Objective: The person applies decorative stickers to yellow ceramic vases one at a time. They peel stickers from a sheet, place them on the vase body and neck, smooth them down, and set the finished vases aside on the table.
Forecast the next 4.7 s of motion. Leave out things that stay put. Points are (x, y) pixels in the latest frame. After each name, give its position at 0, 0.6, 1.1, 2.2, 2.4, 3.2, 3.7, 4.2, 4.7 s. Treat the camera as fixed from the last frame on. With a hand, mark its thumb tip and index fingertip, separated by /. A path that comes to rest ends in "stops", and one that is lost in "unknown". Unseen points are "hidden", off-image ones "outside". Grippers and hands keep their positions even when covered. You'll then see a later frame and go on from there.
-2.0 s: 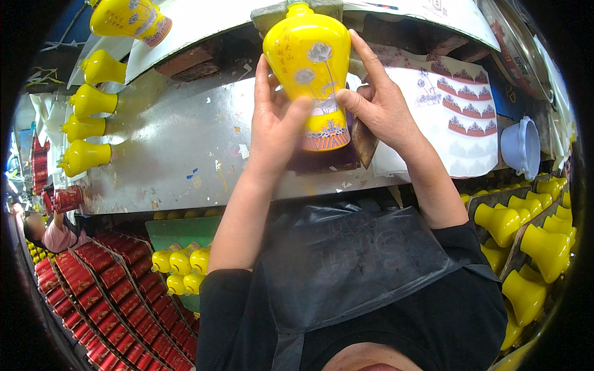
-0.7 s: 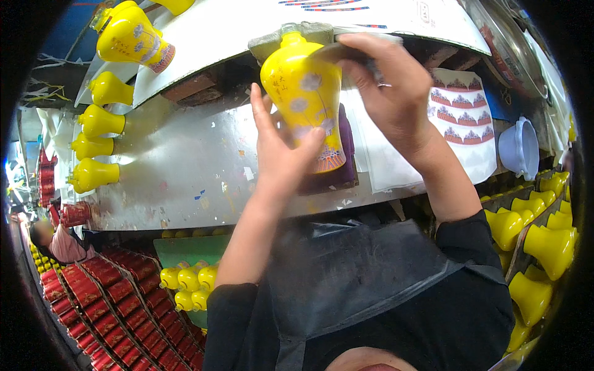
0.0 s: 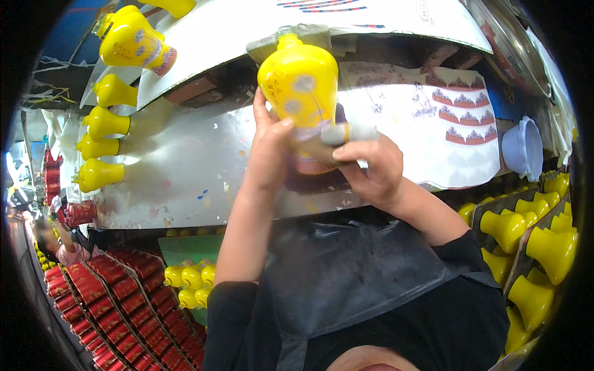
brown flat scraper: (320, 148) (353, 125) (359, 128) (340, 129) (339, 128) (356, 162) (361, 159) (370, 147) (353, 124)
left hand: (291, 120)/(266, 82) (301, 78)/(266, 52) (275, 73)/(277, 55) (282, 62)/(284, 52) (270, 60)/(284, 52) (296, 123)/(264, 84) (296, 118)/(257, 81) (300, 123)/(249, 78) (330, 121)/(262, 67)
right hand: (335, 143)/(343, 136) (323, 79)/(310, 60) (318, 91)/(299, 53) (303, 83)/(314, 45) (304, 81)/(315, 45) (320, 127)/(345, 62) (334, 122)/(342, 59) (340, 110)/(337, 50) (313, 91)/(290, 59)

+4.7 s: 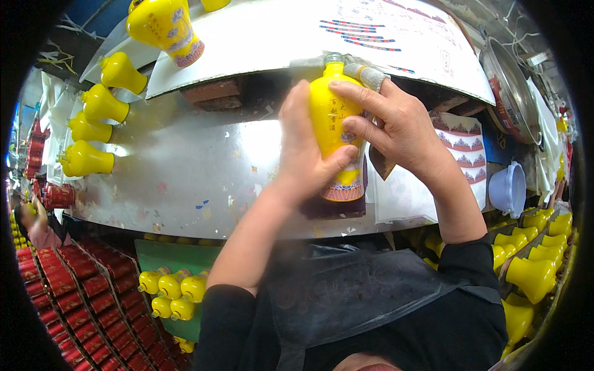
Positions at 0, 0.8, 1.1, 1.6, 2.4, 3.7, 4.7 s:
brown flat scraper: (381, 160) (336, 108) (348, 79) (355, 98) (356, 145) (376, 135) (367, 151)
left hand: (354, 151)/(302, 86) (353, 149)/(301, 85) (351, 126)/(300, 75) (306, 100)/(309, 75) (299, 82)/(311, 72) (339, 163)/(298, 114) (333, 185)/(310, 135)
right hand: (350, 122)/(335, 86) (352, 100)/(344, 79) (355, 71)/(345, 54) (365, 104)/(362, 90) (366, 153)/(362, 141) (370, 150)/(380, 131) (374, 165)/(378, 152)

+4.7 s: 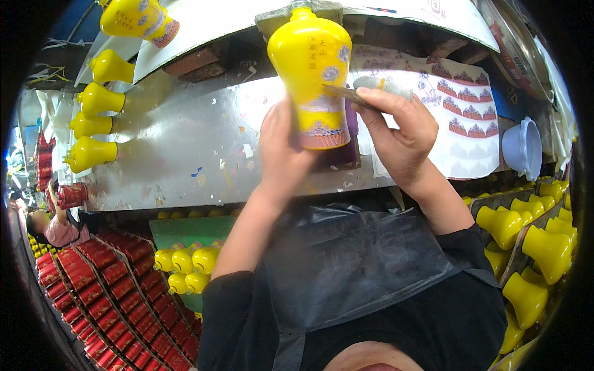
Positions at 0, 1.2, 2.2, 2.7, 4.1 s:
brown flat scraper: (349, 96) (344, 95) (351, 25) (349, 9) (364, 94)
left hand: (323, 138)/(289, 87) (286, 97)/(286, 68) (346, 147)/(290, 90) (332, 123)/(265, 69) (278, 35)/(293, 28)
right hand: (361, 110)/(360, 94) (362, 120)/(350, 98) (365, 48)/(354, 24) (349, 14)/outside (316, 41)/(326, 25)

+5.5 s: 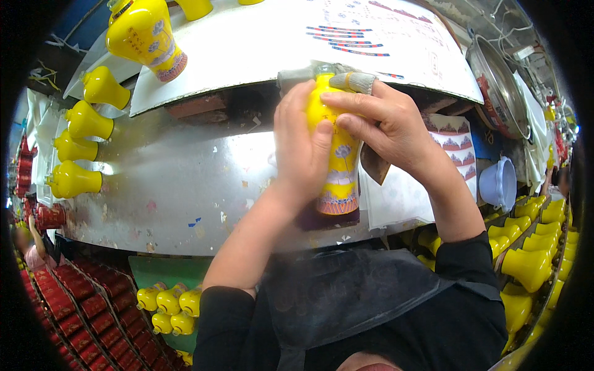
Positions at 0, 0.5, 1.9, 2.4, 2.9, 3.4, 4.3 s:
brown flat scraper: (374, 163) (367, 98) (364, 154) (361, 162) (360, 122) (337, 180) (355, 84)
left hand: (326, 123)/(310, 87) (300, 112)/(307, 86) (314, 120)/(291, 87) (327, 148)/(274, 113) (345, 166)/(274, 118) (291, 142)/(284, 111) (341, 106)/(309, 78)
right hand: (346, 123)/(333, 105) (371, 110)/(374, 93) (375, 164)/(383, 161) (361, 162)/(375, 146) (361, 124)/(368, 107) (348, 198)/(346, 193) (357, 78)/(357, 61)

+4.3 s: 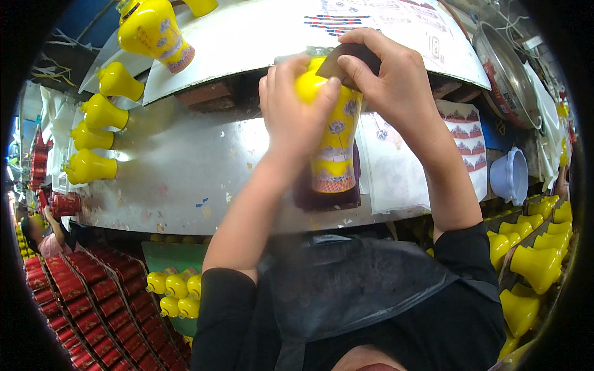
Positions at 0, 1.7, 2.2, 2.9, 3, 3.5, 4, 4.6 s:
yellow ceramic vase with decals: (329, 122) (325, 120) (320, 120) (317, 118) (315, 117) (321, 118) (323, 122) (321, 124)
brown flat scraper: (345, 65) (367, 138) (360, 88) (350, 153) (353, 140) (373, 158) (368, 110) (370, 73)
left hand: (336, 87)/(305, 63) (320, 111)/(273, 76) (340, 150)/(273, 99) (319, 176)/(308, 145) (314, 174)/(296, 143) (328, 182)/(300, 137) (331, 131)/(280, 86) (298, 81)/(298, 71)
right hand: (347, 59)/(347, 43) (368, 140)/(372, 126) (360, 95)/(368, 74) (351, 162)/(356, 156) (355, 157)/(359, 152) (375, 126)/(367, 119) (368, 108)/(370, 86) (379, 73)/(376, 59)

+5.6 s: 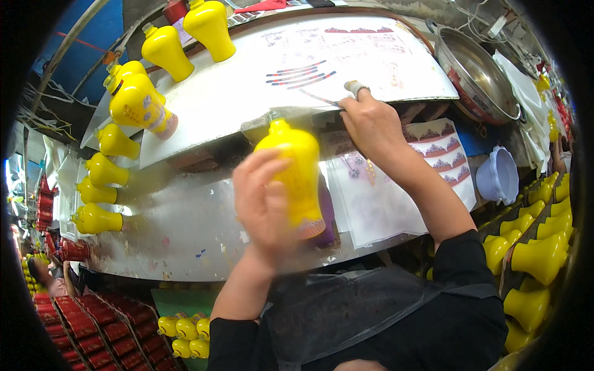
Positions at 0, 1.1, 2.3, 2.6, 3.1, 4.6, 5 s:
yellow ceramic vase with decals: (295, 174) (295, 170) (293, 185) (293, 190) (296, 193) (302, 202) (301, 207)
brown flat scraper: hidden (383, 212) (338, 180) (341, 187) (348, 187) (360, 193) (351, 202)
thin red and blue sticker strip: (321, 98) (334, 152) (285, 141) (286, 147) (290, 151) (301, 183) (299, 185)
left hand: (275, 181)/(286, 159) (337, 159)/(337, 149) (266, 140)/(266, 140) (267, 147)/(266, 145) (273, 151)/(269, 150) (283, 182)/(275, 180) (285, 183)/(277, 183)
right hand: (354, 113)/(353, 110) (355, 170)/(341, 160) (304, 136)/(309, 138) (306, 142)/(311, 141) (308, 145)/(315, 143) (316, 152)/(309, 144) (305, 172)/(305, 151)

